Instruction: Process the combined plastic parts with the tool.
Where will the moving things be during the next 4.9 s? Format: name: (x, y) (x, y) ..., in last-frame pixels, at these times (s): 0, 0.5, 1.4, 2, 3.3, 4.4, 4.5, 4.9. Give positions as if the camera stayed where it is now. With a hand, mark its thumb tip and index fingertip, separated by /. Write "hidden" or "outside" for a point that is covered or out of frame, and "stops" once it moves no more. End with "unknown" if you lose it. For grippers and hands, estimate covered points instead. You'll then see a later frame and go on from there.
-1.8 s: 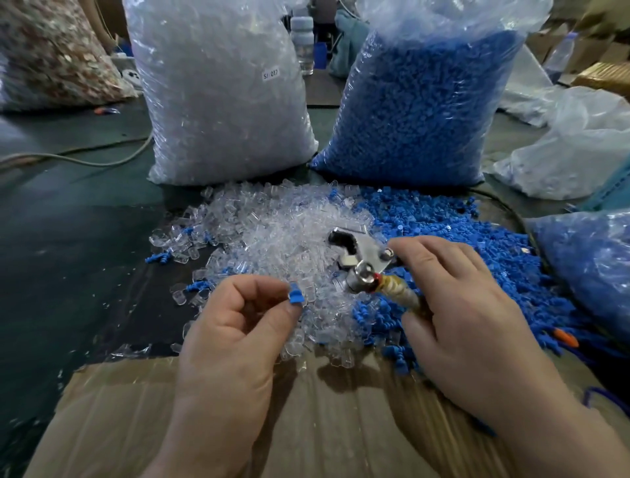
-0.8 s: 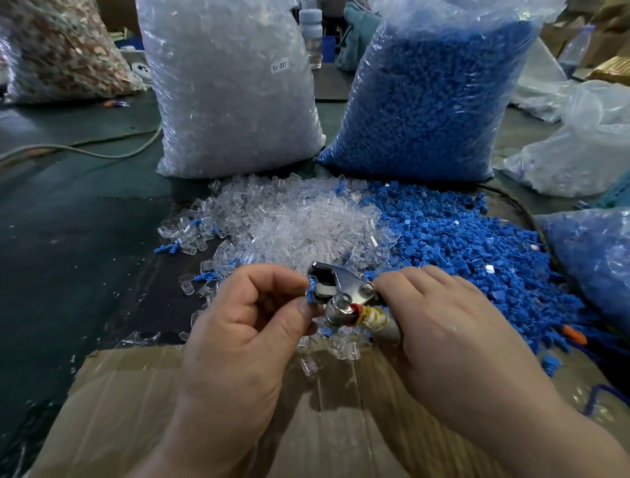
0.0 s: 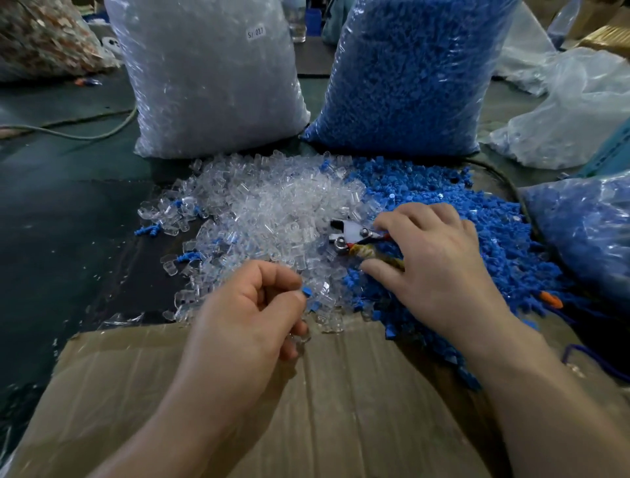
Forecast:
metal pliers with red and yellow handles: (379, 248) (396, 249) stops
blue and clear plastic part: (306, 292) (302, 284) hidden hidden (310, 403) stops
left hand: (300, 295)/(303, 289) (298, 265)/(300, 285) (317, 386)/(297, 330) (322, 337)/(289, 311) (316, 307)/(308, 295) (316, 317)/(327, 311) (318, 316)/(325, 307) (314, 306)/(316, 297)
right hand: (361, 259)/(376, 224) (320, 290)/(317, 285) (300, 337)/(346, 308) (298, 299)/(315, 286) (320, 288)/(322, 278) (339, 291)/(343, 278) (338, 292)/(346, 266) (381, 257)/(400, 247)

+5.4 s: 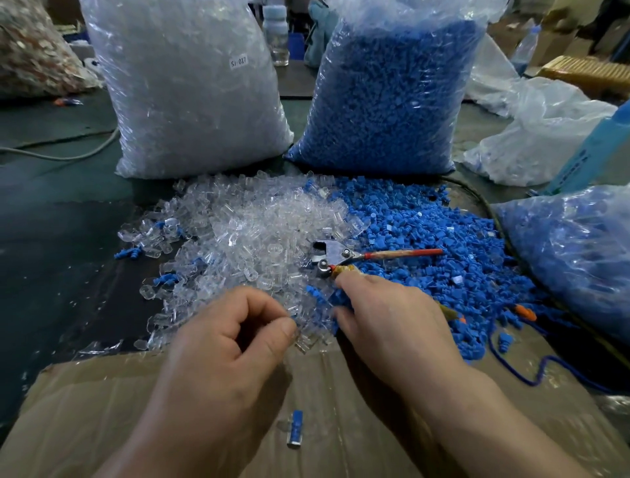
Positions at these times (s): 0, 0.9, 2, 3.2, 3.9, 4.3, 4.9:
metal pliers with red and yellow handles: (378, 264) (378, 264) (378, 264) (390, 227) (339, 308) (338, 314) (340, 318)
blue and clear plastic part: hidden (332, 291) (287, 314) (280, 301) (274, 294) (274, 299) (279, 302)
left hand: (294, 326)/(296, 321) (283, 315)/(288, 296) (296, 324)/(290, 310) (283, 321)/(278, 302) (271, 314)/(274, 294) (275, 313)/(276, 298) (279, 315)/(278, 304)
right hand: (331, 301)/(339, 294) (327, 310)/(321, 289) (296, 325)/(278, 292) (384, 253)/(380, 231) (350, 337)/(332, 281) (344, 339)/(329, 300) (340, 347)/(325, 294)

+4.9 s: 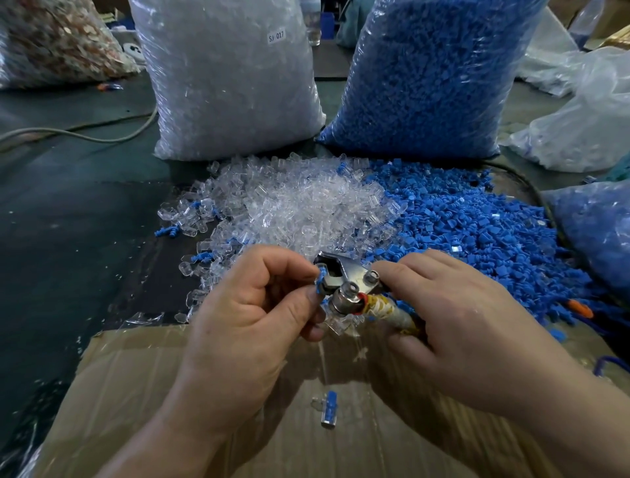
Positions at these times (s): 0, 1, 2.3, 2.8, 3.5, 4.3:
metal pliers with red and yellow handles: (380, 302) (395, 270) (419, 274) stops
blue and clear plastic part: (321, 281) (324, 296) (339, 378) stops
left hand: (321, 294)/(322, 282) (317, 296)/(326, 288) (334, 362)/(323, 352) (307, 306)/(319, 297) (336, 321)/(319, 312) (342, 328)/(339, 340)
right hand: (382, 330)/(364, 277) (359, 283)/(371, 250) (337, 329)/(344, 319) (328, 303)/(334, 302) (334, 318)/(335, 291) (350, 298)/(363, 300)

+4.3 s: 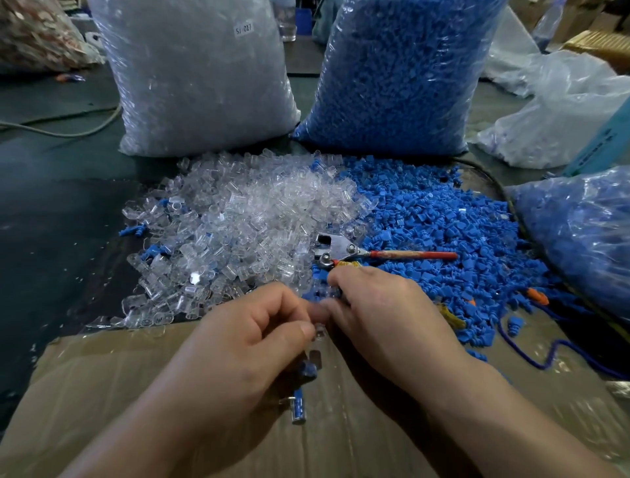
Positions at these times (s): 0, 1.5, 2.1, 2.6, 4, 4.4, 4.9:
metal pliers with red and yellow handles: (384, 262) (384, 262) (384, 262) (384, 262) (369, 268) (372, 262) (345, 271)
blue and clear plastic part: hidden (425, 374) (408, 371) (295, 287) (288, 286) (290, 288) (279, 277)
left hand: (310, 325)/(306, 337) (299, 317)/(304, 331) (302, 310)/(296, 315) (294, 292)/(300, 285) (293, 303)/(284, 287) (295, 299)/(285, 288) (279, 290)/(277, 277)
right hand: (319, 295)/(332, 296) (391, 220)/(381, 203) (397, 360)/(394, 356) (299, 293)/(292, 291) (362, 289)/(362, 240) (371, 281)/(363, 237) (357, 304)/(345, 256)

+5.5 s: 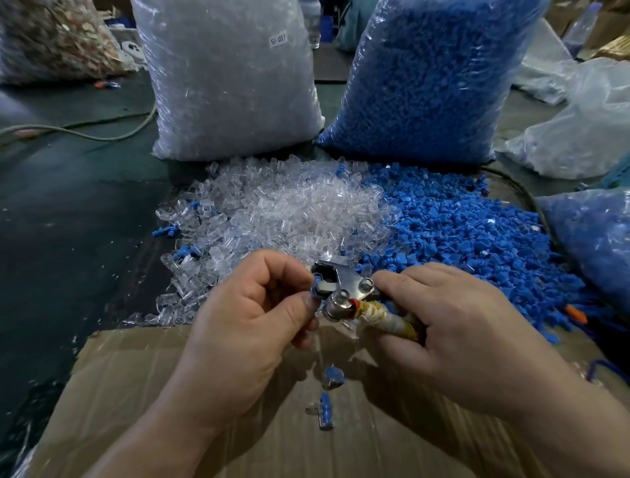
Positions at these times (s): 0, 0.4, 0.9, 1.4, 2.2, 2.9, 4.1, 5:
metal pliers with red and yellow handles: (376, 306) (384, 291) (395, 268) (416, 276) stops
blue and clear plastic part: (316, 287) (310, 287) (321, 306) (318, 298) (315, 375) stops
left hand: (314, 304)/(315, 289) (306, 299)/(310, 291) (315, 308)/(321, 308) (310, 288)/(313, 327) (328, 392)/(322, 353) (331, 307)/(330, 302) (316, 303)/(317, 296) (314, 300)/(319, 302)
right hand: (375, 333)/(368, 285) (377, 314)/(381, 273) (367, 275)/(378, 248) (333, 295)/(331, 294) (313, 321)/(348, 315) (320, 316)/(312, 291) (341, 297)/(356, 299) (365, 288)/(348, 275)

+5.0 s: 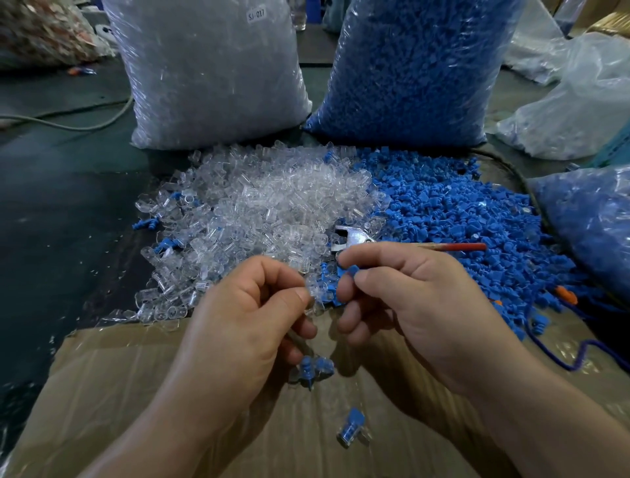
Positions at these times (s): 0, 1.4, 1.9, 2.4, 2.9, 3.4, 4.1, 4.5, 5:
metal pliers with red and yellow handles: (404, 246) (404, 246) (385, 262) (391, 230) (361, 288) (363, 291) (353, 238) stops
blue and clear plastic part: (352, 271) (314, 294) (309, 289) (303, 281) (299, 271) (302, 275) (316, 293) (321, 291) (316, 350)
left hand: (305, 290)/(310, 292) (342, 320)/(321, 293) (310, 301)/(311, 293) (306, 292)/(306, 279) (310, 279)/(302, 269) (306, 285)/(303, 270) (311, 292)/(315, 288) (312, 282)/(318, 305) (314, 344)/(313, 339)
right hand: (357, 276)/(339, 263) (325, 289)/(312, 276) (378, 280)/(384, 229) (390, 258)/(395, 222) (364, 313)/(357, 265) (348, 316)/(353, 274) (333, 285)/(341, 262) (329, 285)/(339, 300) (329, 328)/(344, 334)

